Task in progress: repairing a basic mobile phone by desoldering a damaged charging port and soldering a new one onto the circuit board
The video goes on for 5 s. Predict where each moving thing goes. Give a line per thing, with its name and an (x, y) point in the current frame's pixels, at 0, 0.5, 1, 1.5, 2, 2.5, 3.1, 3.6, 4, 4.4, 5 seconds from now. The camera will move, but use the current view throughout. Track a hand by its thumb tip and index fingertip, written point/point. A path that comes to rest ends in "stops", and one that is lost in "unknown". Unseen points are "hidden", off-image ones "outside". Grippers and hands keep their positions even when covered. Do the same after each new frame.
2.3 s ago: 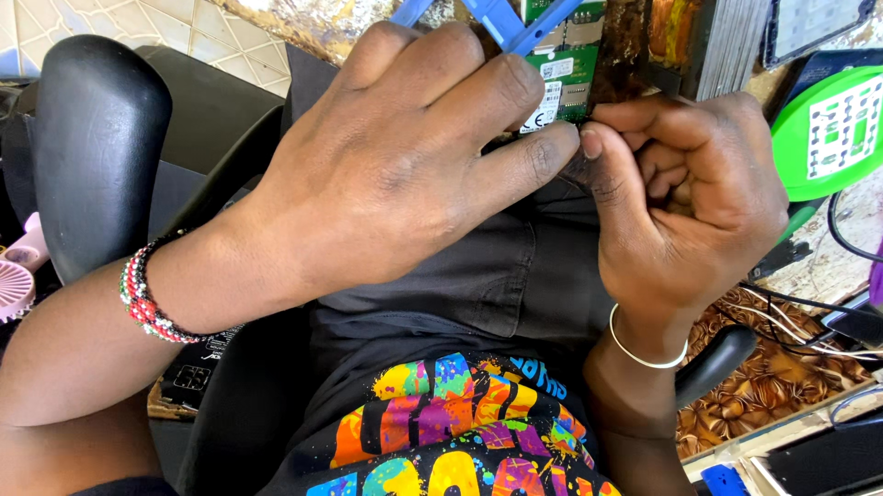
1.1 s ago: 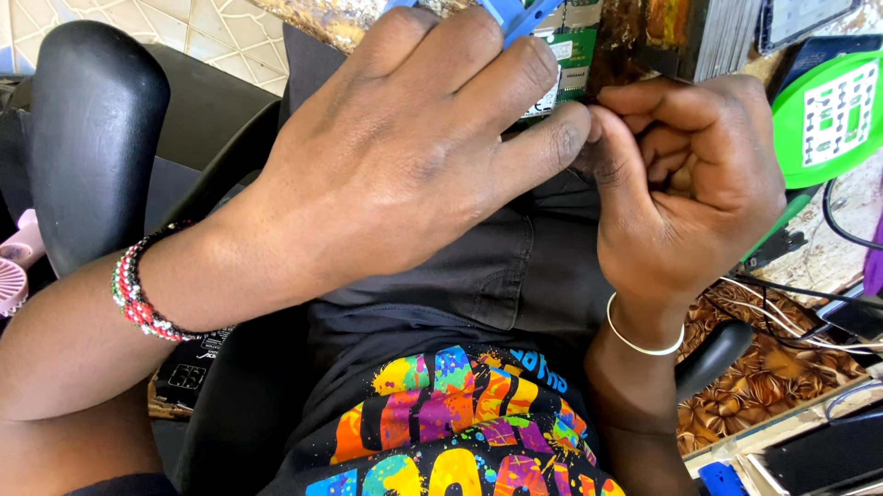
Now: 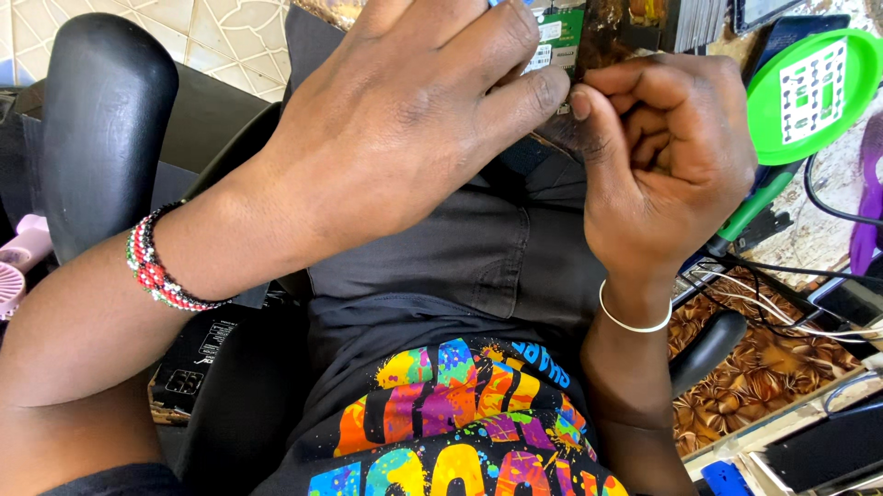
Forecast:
left hand: (533, 101)/(516, 89) (529, 96)/(522, 83) (538, 102)/(528, 86) (533, 93)/(525, 86) (528, 98)/(532, 88) (528, 101)/(527, 89) (523, 90)/(525, 87) (528, 92)/(532, 83) (525, 97)/(528, 86) (529, 99)/(537, 78) (529, 106)/(565, 85)
right hand: (586, 71)/(603, 84) (603, 86)/(608, 86) (591, 96)/(592, 86) (593, 92)/(594, 87) (592, 97)/(592, 87) (588, 97)/(588, 88) (590, 93)/(589, 88) (591, 94)/(589, 86) (591, 94)/(588, 88) (592, 94)/(590, 87) (598, 97)/(596, 89)

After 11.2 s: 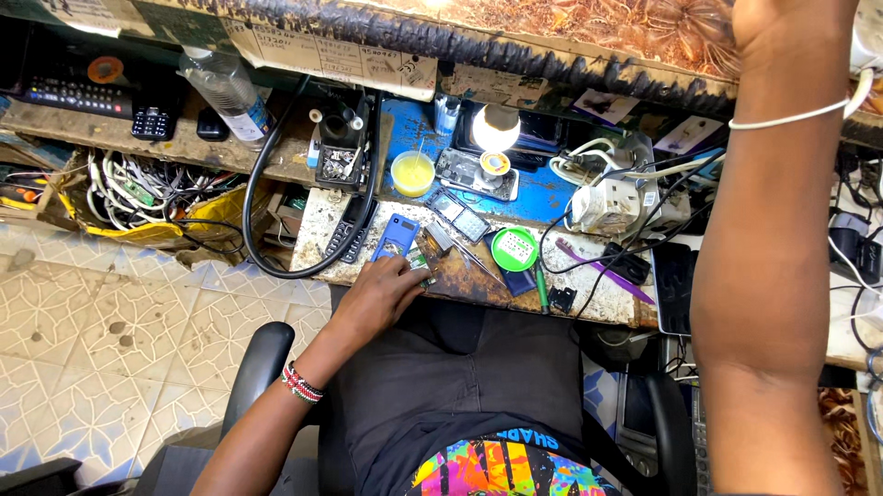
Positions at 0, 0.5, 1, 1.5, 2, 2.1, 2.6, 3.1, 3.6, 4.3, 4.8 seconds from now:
solder wire spool with orange label: (493, 167) (493, 167) (493, 167) (493, 167) (483, 172) (478, 173) (469, 204) (477, 204) (477, 204) (474, 204) (453, 247)
soldering iron with translucent handle: hidden hidden hidden (508, 204) (494, 169) (492, 169) (469, 192) (564, 246) (505, 206) (483, 182) (469, 231)
left hand: (423, 292)/(428, 278) (421, 290)/(425, 276) (423, 290)/(428, 277) (425, 295)/(426, 281) (423, 292)/(428, 280) (423, 292)/(428, 280) (424, 292)/(428, 279) (425, 291)/(428, 279) (425, 294)/(427, 282) (423, 295)/(429, 279) (431, 294)/(425, 256)

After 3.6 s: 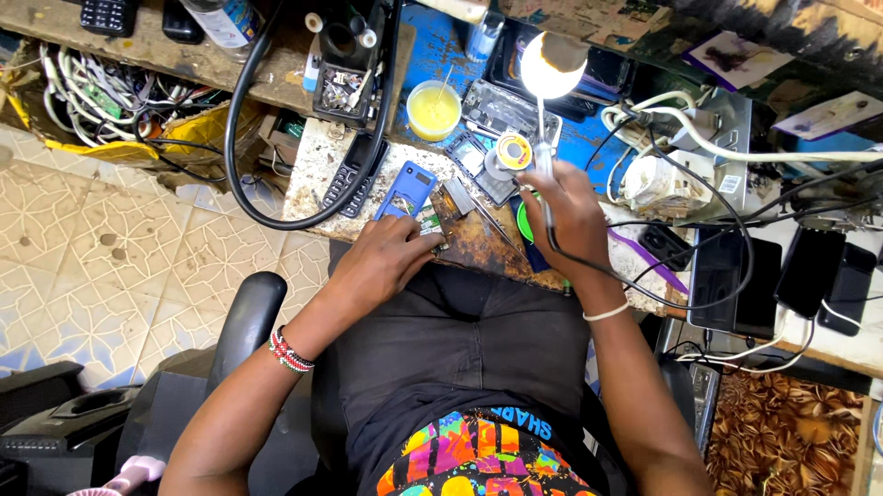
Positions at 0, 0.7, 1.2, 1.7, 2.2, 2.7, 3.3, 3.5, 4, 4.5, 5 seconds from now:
solder wire spool with orange label: (510, 156) (505, 154) (474, 212) (433, 283) (420, 270) (409, 270) (444, 335) (449, 333) (467, 335) (459, 335) (435, 342)
soldering iron with translucent handle: (544, 163) (520, 128) (496, 194) (592, 264) (795, 302) (762, 388) (536, 311) (545, 336) (539, 316) (537, 321) (516, 312)
left hand: (434, 256)/(438, 242) (432, 257)/(440, 239) (442, 264)/(440, 218) (451, 299)/(446, 290) (448, 286)/(455, 265) (441, 278)/(448, 273) (468, 355)/(495, 342) (469, 353)/(496, 330) (461, 326)/(518, 346) (484, 350)/(498, 333) (461, 354)/(465, 348)
right hand: (528, 194)/(521, 177) (496, 172)/(497, 134) (475, 227)/(475, 186) (571, 281)/(582, 239) outside/(833, 287) (857, 390)/(792, 378) (499, 358)/(530, 359) (501, 366)/(535, 375) (502, 370)/(536, 367) (505, 349)/(526, 368) (499, 353)/(506, 359)

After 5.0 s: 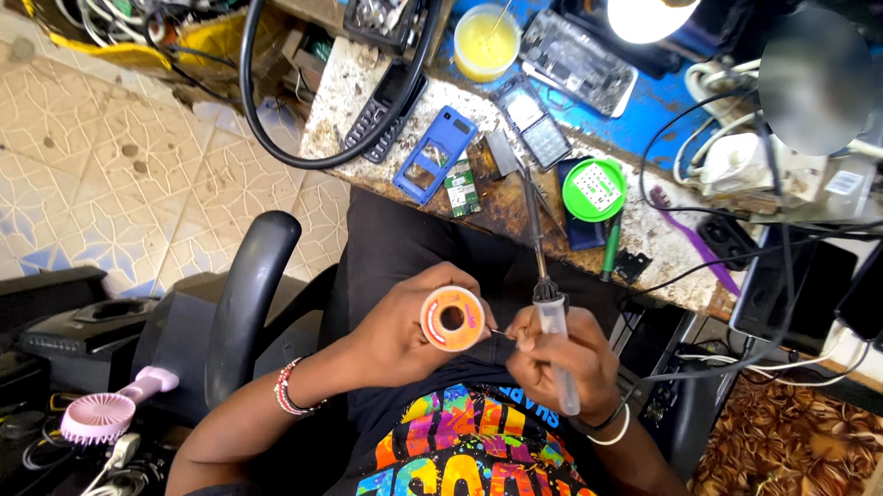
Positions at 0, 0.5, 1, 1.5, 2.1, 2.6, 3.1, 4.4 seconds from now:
solder wire spool with orange label: (453, 318) (410, 281) (372, 239) (358, 195) (368, 175) (372, 169) stops
soldering iron with translucent handle: (548, 295) (532, 283) (612, 270) (568, 277) (560, 289) (514, 275) (503, 267) (597, 299)
left hand: (481, 337)/(485, 330) (468, 292)/(471, 296) (419, 230)/(419, 221) (389, 202)/(367, 173) (374, 181)/(353, 150) (386, 204)/(340, 142) (361, 201)/(329, 155) (424, 211)/(427, 197)
right hand: (521, 335)/(529, 347) (508, 325)/(517, 316) (578, 317)/(575, 307) (531, 312)/(557, 310) (563, 341)/(562, 313) (552, 289)/(530, 268) (536, 283)/(517, 261) (618, 326)/(620, 314)

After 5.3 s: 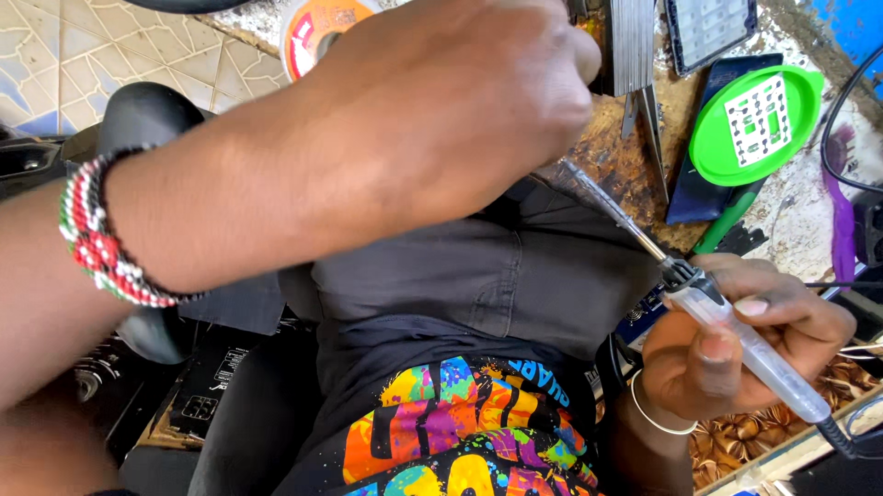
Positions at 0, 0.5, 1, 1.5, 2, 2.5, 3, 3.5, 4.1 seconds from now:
soldering iron with translucent handle: (684, 280) (671, 278) (665, 274) (667, 280) (667, 281) (660, 272) stops
left hand: (478, 107)/(482, 141) (504, 73)/(501, 104) (525, 95)/(492, 135) (519, 94)/(486, 131) (535, 103)/(508, 130) (518, 88)/(499, 119) (528, 96)/(501, 129) (525, 90)/(496, 133) (527, 92)/(497, 136)
right hand: (717, 330)/(759, 308) (703, 327)/(745, 308) (694, 322)/(738, 307) (696, 328)/(740, 312) (696, 330)/(743, 317) (676, 323)/(728, 303) stops

